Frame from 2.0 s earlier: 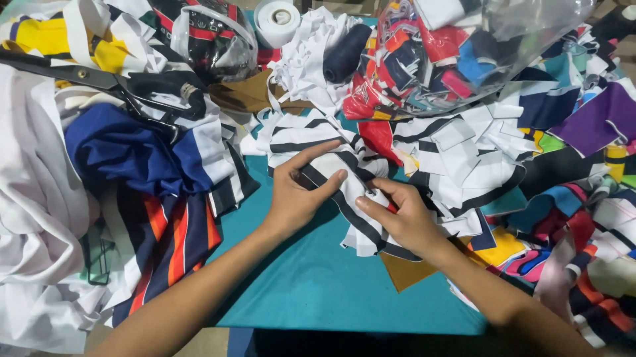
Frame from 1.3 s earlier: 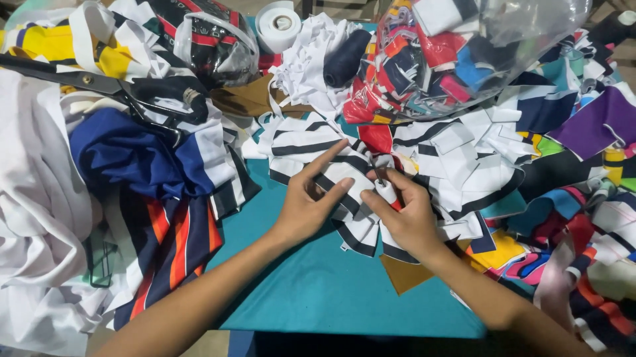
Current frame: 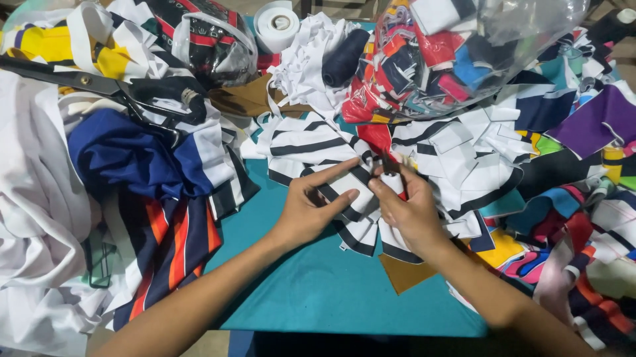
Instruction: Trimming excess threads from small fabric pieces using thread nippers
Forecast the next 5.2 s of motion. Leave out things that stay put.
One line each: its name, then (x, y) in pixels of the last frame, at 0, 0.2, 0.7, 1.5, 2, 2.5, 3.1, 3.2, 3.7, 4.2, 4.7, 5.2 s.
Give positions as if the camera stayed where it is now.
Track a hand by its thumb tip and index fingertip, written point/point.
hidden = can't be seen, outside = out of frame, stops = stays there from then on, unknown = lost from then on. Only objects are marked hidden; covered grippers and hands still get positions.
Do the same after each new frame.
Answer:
red and white thread nippers: (394, 180) (403, 176) (406, 174) (374, 210) stops
left hand: (357, 188)/(356, 156) (364, 196)/(362, 160) (356, 188)/(346, 148) (355, 192)/(349, 148) (354, 192)/(348, 147) (355, 194)/(348, 149) (356, 195)/(350, 149) (357, 197)/(351, 150) (358, 196)/(352, 149) (360, 198)/(353, 150) (361, 200)/(353, 152) (363, 205)/(357, 155)
right hand: (371, 183)/(371, 175) (376, 180)/(383, 168) (384, 174)/(390, 167) (371, 191)/(351, 187) (369, 193)/(353, 181) (371, 195)/(356, 182) stops

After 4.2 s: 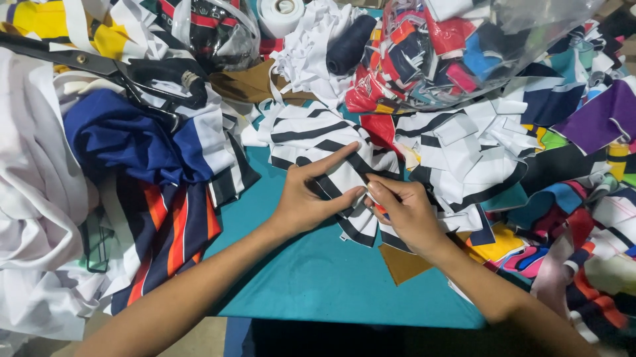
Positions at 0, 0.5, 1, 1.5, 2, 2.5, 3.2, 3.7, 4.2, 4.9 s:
red and white thread nippers: (376, 202) (376, 202) (376, 203) (377, 202) (377, 203) (377, 204) (378, 204) (379, 203) (379, 204) (393, 197)
left hand: (364, 188)/(358, 139) (365, 191)/(358, 141) (367, 195)/(362, 145) (367, 196)/(364, 145) (369, 199)/(367, 147) (369, 200)/(369, 148) (370, 202)/(368, 148) (367, 204)/(365, 148) (371, 205)/(366, 141) (352, 190)/(352, 124)

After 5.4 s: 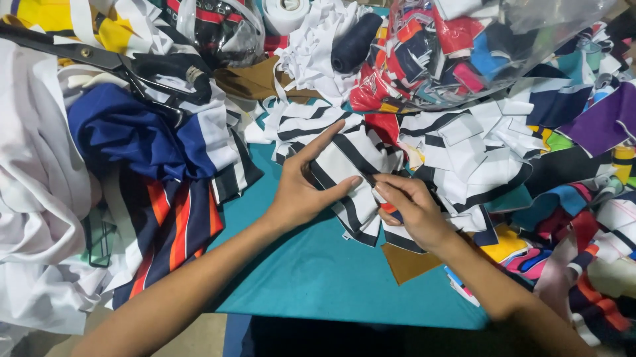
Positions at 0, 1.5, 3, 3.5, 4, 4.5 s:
left hand: (356, 178)/(340, 118) (359, 183)/(341, 114) (362, 187)/(342, 117) (364, 189)/(343, 120) stops

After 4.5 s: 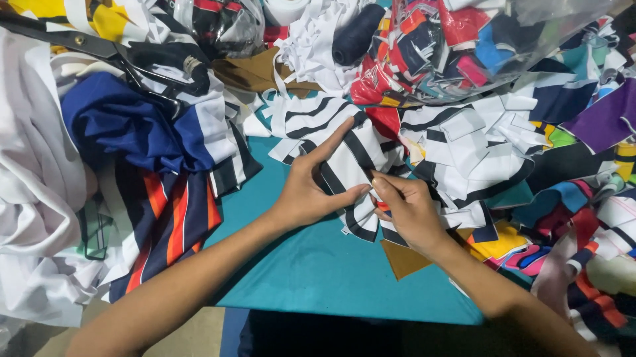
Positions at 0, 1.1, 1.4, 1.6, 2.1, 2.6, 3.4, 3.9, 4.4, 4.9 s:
black-and-white striped fabric pieces: (349, 164) (351, 167) (352, 170) (352, 169) (354, 171) (355, 172) (357, 174) stops
left hand: (366, 189)/(348, 116) (369, 195)/(355, 123) (371, 198)/(359, 126) (370, 198)/(358, 126) (369, 200)/(360, 126) (370, 202)/(361, 126) (374, 204)/(365, 130) (371, 207)/(364, 135) (371, 208)/(365, 138) (372, 210)/(368, 139)
right hand: (378, 182)/(362, 171) (377, 181)/(363, 170) (378, 181)/(364, 172) (377, 181)/(362, 171) (377, 181)/(362, 173) (381, 182)/(365, 175) (382, 181)/(367, 177) (381, 180)/(366, 178) (382, 180)/(366, 183) (383, 179)/(370, 190)

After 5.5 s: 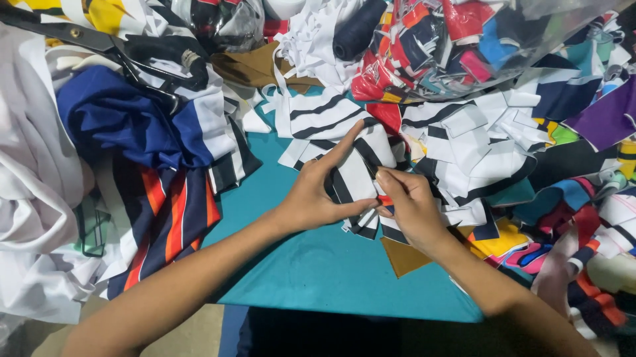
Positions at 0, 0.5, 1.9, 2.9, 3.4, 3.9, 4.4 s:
black-and-white striped fabric pieces: (357, 169) (353, 163) stops
left hand: (372, 204)/(363, 128) (353, 166)/(349, 109) (362, 177)/(349, 115) (362, 179)/(349, 114) (363, 179)/(350, 115) (363, 182)/(351, 117) (365, 183)/(354, 118)
right hand: (383, 173)/(372, 185) (366, 189)/(360, 168) (380, 176)/(356, 170) stops

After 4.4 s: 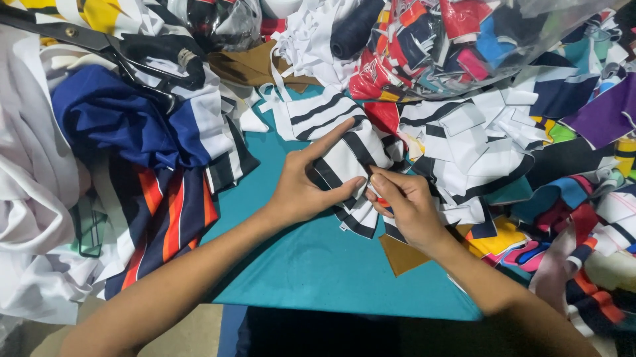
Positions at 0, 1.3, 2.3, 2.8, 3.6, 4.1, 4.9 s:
black-and-white striped fabric pieces: (347, 159) (348, 161) (351, 164) (351, 166) (354, 169) stops
left hand: (362, 181)/(351, 116) (364, 183)/(356, 119) (366, 185)/(359, 120) (368, 188)/(361, 122) (370, 191)/(365, 125) (371, 194)/(367, 128) (371, 197)/(367, 133)
right hand: (377, 178)/(356, 170) (378, 177)/(359, 169) (375, 178)/(358, 174) (379, 179)/(364, 173) (382, 177)/(364, 183) (381, 176)/(365, 190) (379, 176)/(364, 189)

